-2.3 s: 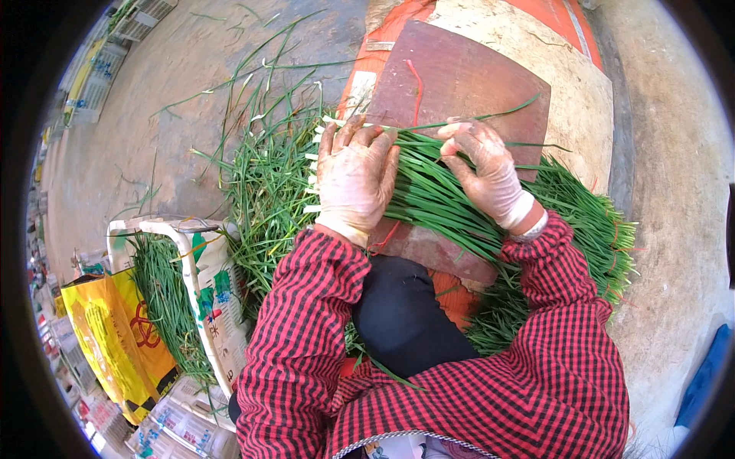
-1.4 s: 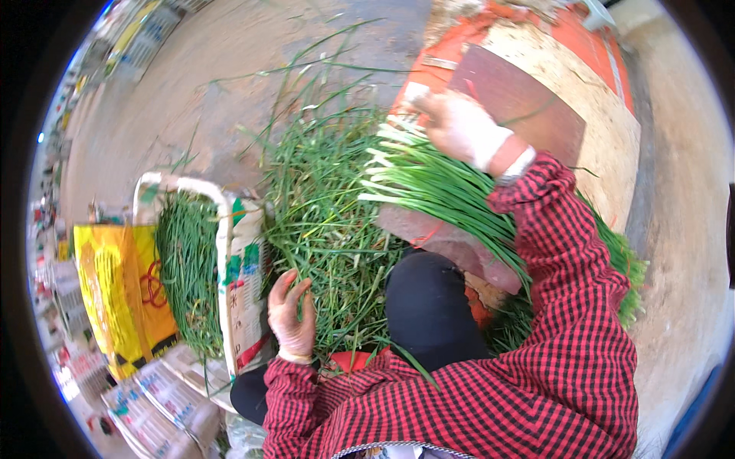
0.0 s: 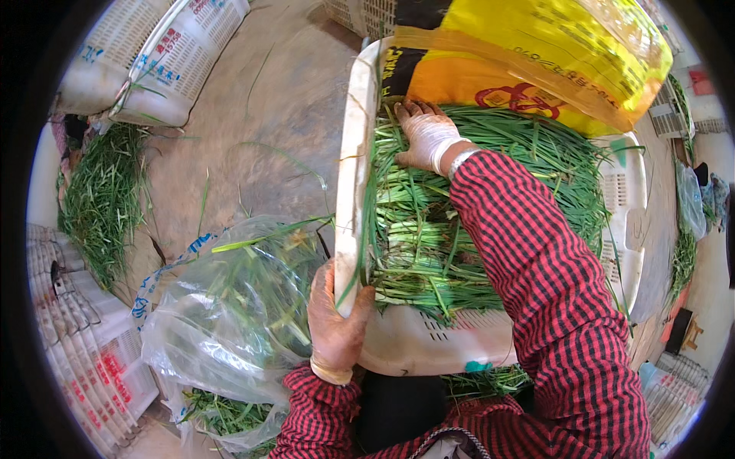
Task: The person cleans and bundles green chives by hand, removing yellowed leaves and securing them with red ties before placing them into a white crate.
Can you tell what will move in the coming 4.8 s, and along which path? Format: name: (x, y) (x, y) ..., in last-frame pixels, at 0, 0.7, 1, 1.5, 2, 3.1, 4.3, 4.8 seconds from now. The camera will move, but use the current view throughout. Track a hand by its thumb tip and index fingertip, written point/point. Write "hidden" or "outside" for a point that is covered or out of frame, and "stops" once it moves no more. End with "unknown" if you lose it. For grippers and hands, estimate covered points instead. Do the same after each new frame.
bunch of green chives: hidden (499, 186) (499, 193) (505, 188) (503, 207) hidden (580, 392) (604, 384)
left hand: (367, 287)/(349, 259) (368, 284)/(348, 256) (366, 284)/(344, 254) (447, 250)/(425, 198) (459, 244)/(450, 207) unknown
right hand: (400, 154)/(404, 102) (423, 236)/(421, 208) (414, 230)/(412, 198) (479, 193)/(478, 159) (446, 229)/(449, 180) unknown

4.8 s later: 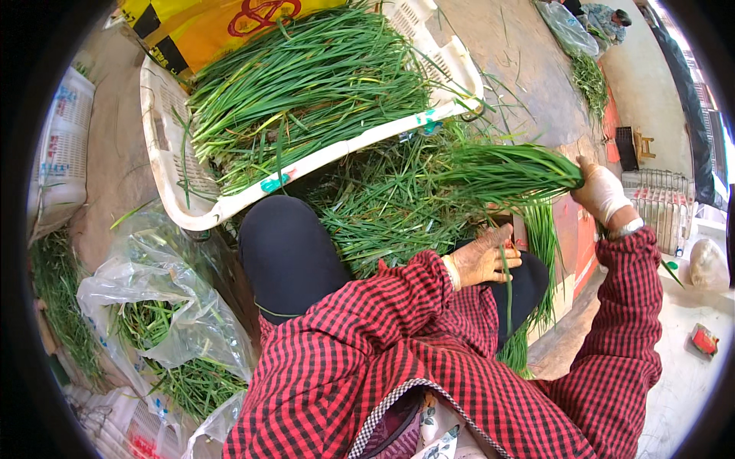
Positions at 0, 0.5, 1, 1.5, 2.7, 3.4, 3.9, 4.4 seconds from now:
bunch of green chives: (517, 172) (437, 263) (441, 243) (376, 286) (382, 274) (336, 256) (363, 264) (427, 304)
left hand: (503, 226)/(517, 240) (450, 245)/(456, 250) (396, 356)/(400, 324) (351, 400)/(354, 347) (345, 386)/(345, 317) (313, 379)/(327, 331) (347, 381)/(350, 323) (343, 391)/(347, 320)
right hand: (574, 187)/(574, 168) (470, 265)/(454, 271) (517, 172)/(511, 157) (568, 172)/(562, 160) (454, 237)/(440, 240) (500, 194)/(497, 189) (447, 277)/(453, 271) (561, 287)/(550, 293)

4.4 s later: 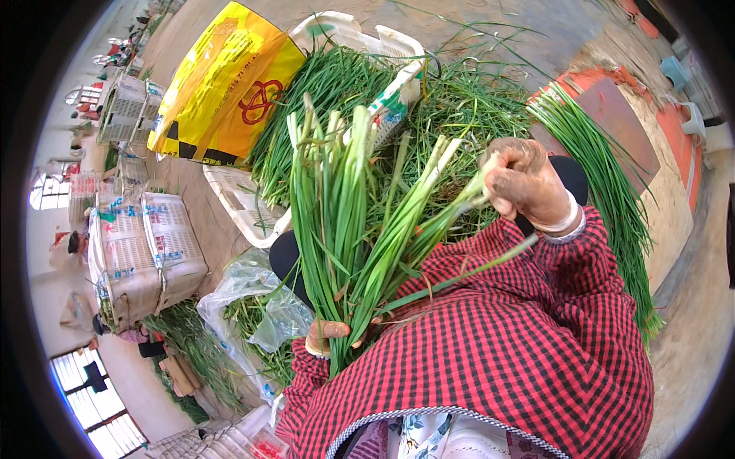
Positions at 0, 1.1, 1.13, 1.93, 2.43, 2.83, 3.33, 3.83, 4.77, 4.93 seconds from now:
bunch of green chives: (350, 235) (359, 255) (363, 256) (365, 252) (362, 254) (361, 245) (369, 240) (355, 247) (363, 252) (361, 256)
left hand: (343, 330)/(359, 278) (358, 343)/(363, 303) (359, 343)/(364, 303) (356, 344)/(362, 304) (353, 341)/(362, 301) (369, 338)/(370, 302) (365, 331)/(372, 294) (346, 336)/(353, 298) (358, 348)/(357, 307) (358, 346)/(358, 308)
right hand: (485, 168)/(494, 184) (404, 205)/(401, 194) (407, 205)/(405, 195) (421, 209)/(410, 205) (506, 89)/(507, 79) (386, 201)/(377, 199) (408, 164)/(396, 172) (439, 162)/(435, 126) (426, 246)/(419, 239) (437, 214)/(430, 211)

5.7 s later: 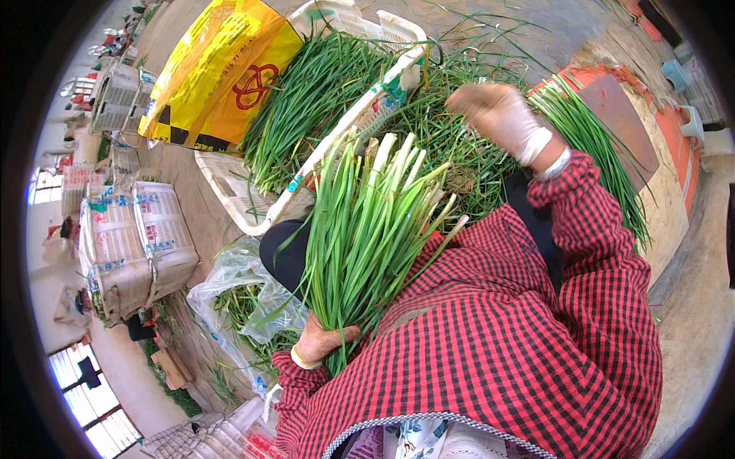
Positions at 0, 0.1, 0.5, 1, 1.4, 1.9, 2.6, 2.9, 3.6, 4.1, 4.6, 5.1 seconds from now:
bunch of green chives: (362, 239) (365, 236) (356, 231) (354, 235) (350, 236) (359, 240) (363, 242) (366, 240) (356, 236) (362, 238) (370, 252) (372, 249)
left hand: (357, 334)/(356, 299) (357, 331)/(357, 298) (354, 319)/(356, 311) (353, 326)/(354, 313) (350, 334)/(348, 320) (352, 334)/(352, 323) (358, 329)/(350, 338) (356, 330)/(354, 316) (349, 323)/(345, 305) (344, 322)/(344, 301) (345, 341)/(344, 314) (350, 335)/(349, 307)
right hand: (458, 107)/(455, 99) (484, 98)/(488, 86) (423, 170)/(413, 175) (442, 160)/(446, 162) (435, 167)/(431, 153) (467, 144)/(471, 137) (423, 156)/(429, 153) (431, 145)/(433, 136) (458, 119)/(457, 122) (411, 204)/(410, 190) (503, 93)/(508, 88) (392, 175)/(392, 171)

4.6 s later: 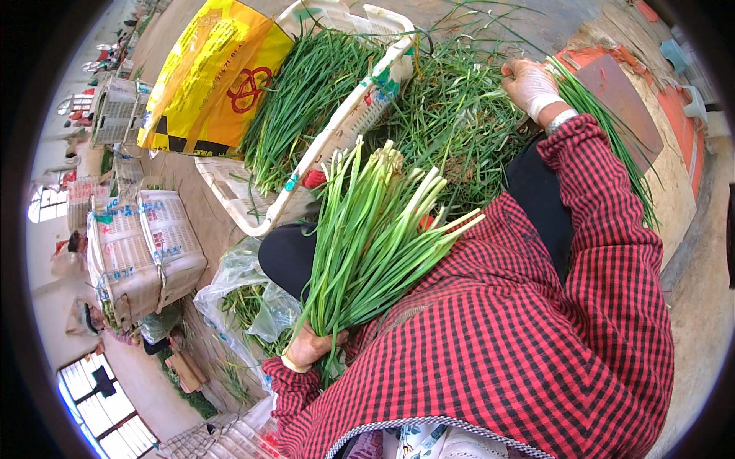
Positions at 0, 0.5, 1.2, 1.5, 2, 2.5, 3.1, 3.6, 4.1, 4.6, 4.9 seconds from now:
bunch of green chives: (367, 247) (367, 244) (365, 233) (359, 237) (364, 243) (353, 255) (338, 242) (337, 254) (350, 250) (338, 257) (343, 257)
left hand: (346, 336)/(344, 309) (351, 330)/(349, 303) (343, 326)/(340, 304) (317, 322)/(311, 293) (315, 317)/(312, 288) (310, 312)/(312, 277) (290, 309)/(288, 275) (303, 310)/(297, 276) (303, 305)/(287, 279) (305, 302)/(297, 275) (305, 301)/(300, 272)
right hand: (494, 77)/(498, 72) (381, 169)/(382, 165) (404, 165)/(398, 152) (456, 119)/(451, 115) (425, 171)/(419, 168) (400, 247)/(378, 235) (461, 152)/(466, 133) (369, 238)/(375, 228) (495, 145)/(489, 156) (359, 256)/(359, 240) (394, 277)/(394, 268)

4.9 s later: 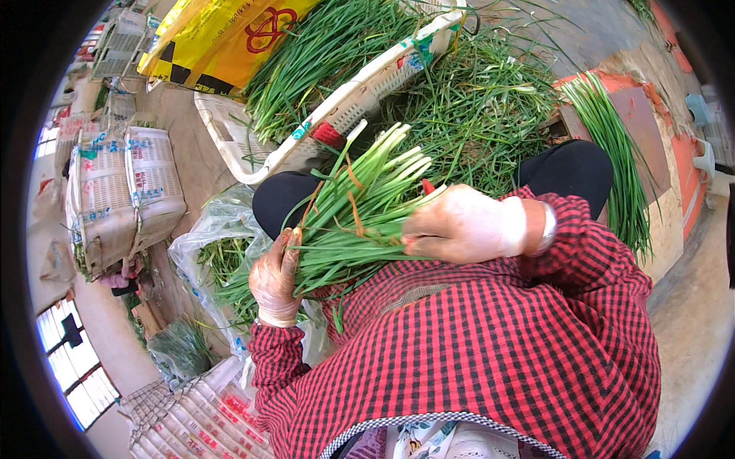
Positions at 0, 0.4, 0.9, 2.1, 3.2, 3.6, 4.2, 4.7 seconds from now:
bunch of green chives: (354, 220) (355, 216) (348, 215) (377, 222) (384, 226) (381, 226) (368, 221) (369, 219)
left hand: (297, 264)/(300, 230) (297, 262)/(295, 235) (304, 266)/(312, 227) (302, 265)/(308, 244) (296, 265)/(300, 251) (293, 267)/(300, 252) (290, 265)/(296, 241) (301, 267)/(300, 233)
right hand: (415, 251)/(413, 241) (546, 140)/(538, 141) (333, 212)/(338, 203) (422, 135)/(416, 128) (529, 114)/(531, 104) (461, 189)/(454, 181) (474, 158)/(472, 157) (448, 208)/(447, 196)

